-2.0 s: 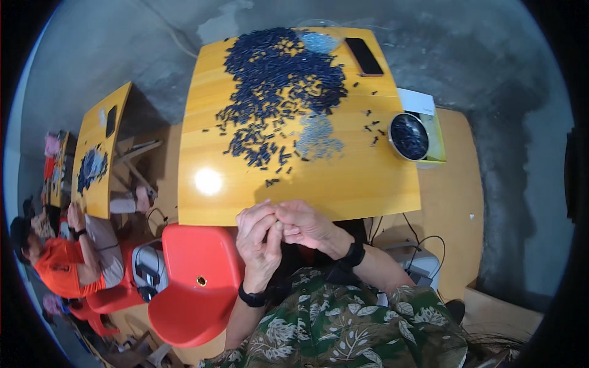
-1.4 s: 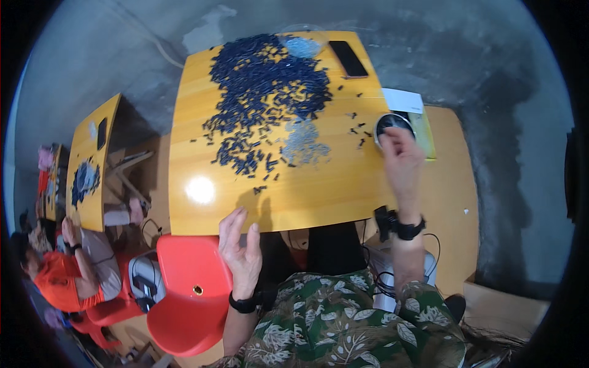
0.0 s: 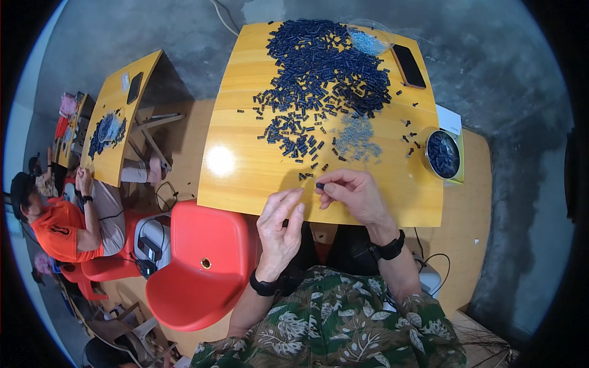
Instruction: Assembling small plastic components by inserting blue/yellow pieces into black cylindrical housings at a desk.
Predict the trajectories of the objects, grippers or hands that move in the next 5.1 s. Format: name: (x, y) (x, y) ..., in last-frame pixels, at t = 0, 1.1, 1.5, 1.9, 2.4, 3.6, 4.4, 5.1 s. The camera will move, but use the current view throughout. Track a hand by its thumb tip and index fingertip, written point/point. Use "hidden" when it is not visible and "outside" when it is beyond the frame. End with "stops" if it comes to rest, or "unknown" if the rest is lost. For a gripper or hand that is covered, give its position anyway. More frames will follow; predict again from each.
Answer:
black cylindrical housing: (320, 186) (311, 208) (308, 209) (302, 205) (307, 207) (314, 211) stops
left hand: (300, 205)/(299, 191) (308, 213)/(309, 207) (308, 213)/(307, 210) (302, 211)/(300, 206) (306, 212)/(306, 208) stops
right hand: (326, 185)/(320, 183) (318, 211)/(314, 206) (316, 210)/(314, 206) (375, 174)/(375, 172) (366, 169)/(369, 167) (320, 210)/(320, 205) (320, 196)/(318, 192) (332, 192)/(325, 184)

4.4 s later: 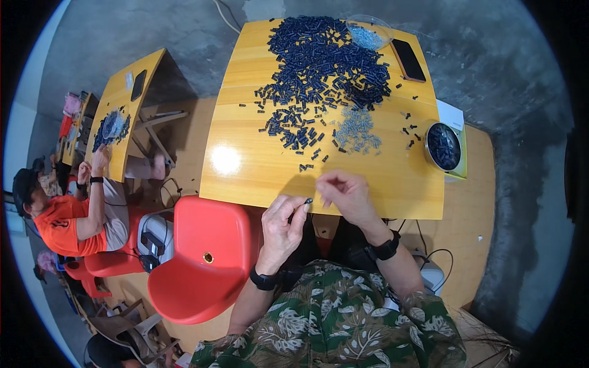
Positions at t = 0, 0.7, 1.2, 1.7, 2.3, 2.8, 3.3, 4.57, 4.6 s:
black cylindrical housing: (308, 201) (311, 201) (316, 203) (316, 203) (316, 204) (318, 205) (320, 204) hidden hidden
small black plug: hidden (328, 184) (327, 196) (327, 200) (325, 202) (325, 203) hidden hidden hidden
left hand: (306, 205)/(304, 201) (308, 206)/(307, 201) (314, 208)/(312, 203) (312, 208)/(311, 202) (310, 209)/(311, 203) (312, 210)/(313, 205) (313, 209)/(315, 205) (313, 215)/(313, 207) (313, 215)/(313, 207)
right hand: (320, 188)/(318, 184) (332, 183)/(325, 175) (333, 199)/(327, 190) (332, 202)/(328, 195) (328, 204)/(327, 199) (328, 204)/(323, 200) (331, 201)/(326, 200) (315, 205)/(315, 211) (314, 205)/(314, 212)

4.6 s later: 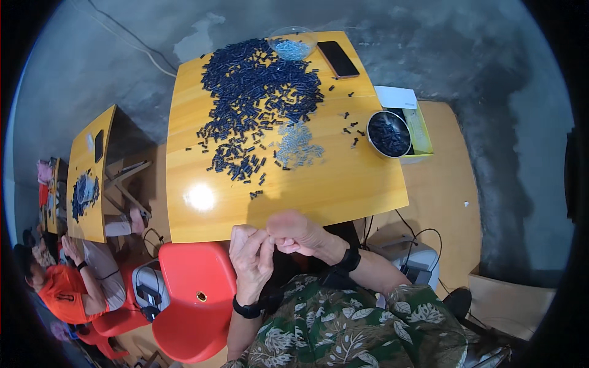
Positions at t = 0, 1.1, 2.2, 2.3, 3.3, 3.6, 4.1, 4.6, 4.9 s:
left hand: (273, 237)/(269, 230) (258, 229)/(255, 219) (271, 233)/(270, 223) (271, 233)/(270, 224) (272, 228)/(268, 221) (268, 227)/(265, 225) (269, 226)/(266, 224) (272, 227)/(268, 225) (273, 229)/(269, 228)
right hand: (270, 228)/(273, 234) (342, 147)/(344, 145) (278, 223)/(276, 223) (278, 223)/(276, 223) (273, 224)/(274, 222) (298, 193)/(299, 191) (304, 178)/(297, 171) (302, 178)/(306, 177) (295, 198)/(293, 197)

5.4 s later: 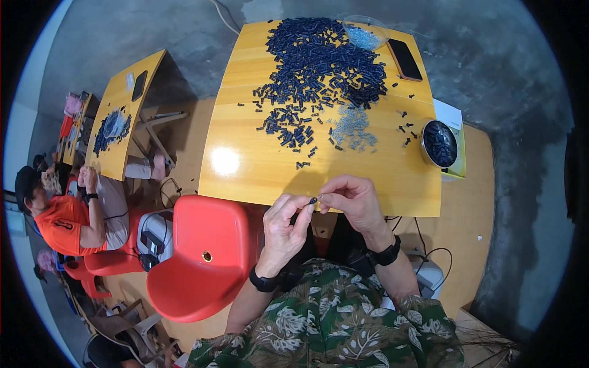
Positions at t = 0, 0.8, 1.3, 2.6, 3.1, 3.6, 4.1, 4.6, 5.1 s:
black cylindrical housing: (313, 201) (314, 200) (312, 200) (299, 195) (298, 193) (256, 175) (245, 176) (288, 150) (304, 191)
small black plug: (306, 164) (306, 164) (306, 164) (306, 163) (318, 163) (327, 178) (321, 182) (325, 184) (318, 195)
left hand: (311, 206)/(309, 201) (310, 206)/(310, 201) (308, 205)/(308, 200) (298, 200)/(296, 197) (296, 196)/(293, 194) (258, 182)/(255, 178) (249, 178)/(242, 172) (289, 154)/(287, 151) (301, 196)/(301, 189)
right hand: (324, 198)/(322, 191) (321, 199)/(321, 195) (320, 202)/(321, 194) (314, 176)/(314, 170) (321, 167)/(321, 164) (331, 180)/(330, 178) (325, 184)/(325, 181) (329, 188)/(329, 183) (326, 194)/(323, 187)

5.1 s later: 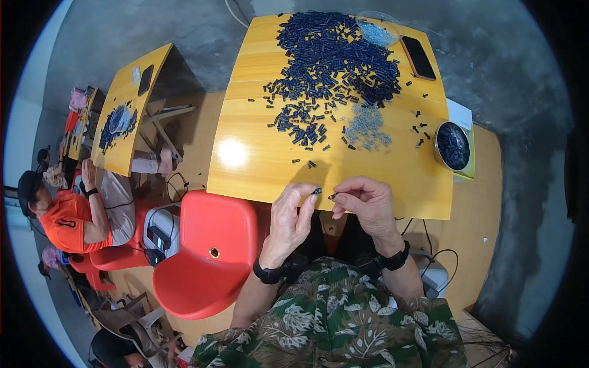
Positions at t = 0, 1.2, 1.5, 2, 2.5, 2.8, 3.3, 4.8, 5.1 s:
black cylindrical housing: (317, 191) (324, 203) (325, 204) (325, 204) (324, 203) (321, 199) (315, 200) hidden hidden
left hand: (313, 196)/(314, 190) (319, 206)/(320, 202) (319, 207)/(320, 203) (321, 208)/(322, 205) (320, 207)/(320, 204) (314, 205)/(315, 201) (311, 206)/(309, 204) (320, 209)/(320, 203) (313, 210)/(309, 192)
right hand: (340, 196)/(337, 188) (339, 203)/(336, 200) (337, 205)/(337, 204) (333, 208)/(334, 205) (336, 193)/(329, 195) (332, 188)/(325, 192) (326, 189)/(319, 194) (313, 199)/(306, 210) (346, 187)/(342, 187)

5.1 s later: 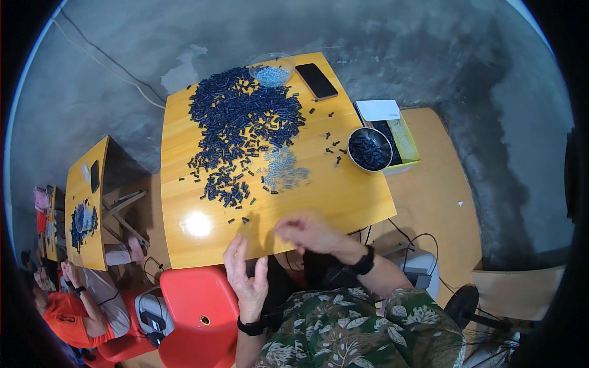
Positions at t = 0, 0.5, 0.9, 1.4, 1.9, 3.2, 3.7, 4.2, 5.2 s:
black cylindrical housing: hidden hidden hidden hidden (253, 211) (260, 244) (263, 248) (263, 245) (266, 244)
left hand: (260, 257)/(249, 243) (229, 252)/(224, 245) (235, 247)/(231, 241) (235, 243)/(231, 237) (239, 245)/(235, 237) (259, 253)/(257, 244) (265, 253)/(262, 247) (266, 250)/(263, 247) (268, 248)/(265, 248)
right hand: (280, 228)/(278, 228) (343, 160)/(345, 155) (259, 215)/(257, 211) (254, 193)/(253, 190) (256, 210)/(257, 209) (267, 240)/(261, 237) (268, 249)/(267, 244) (300, 216)/(300, 212) (344, 174)/(342, 173)

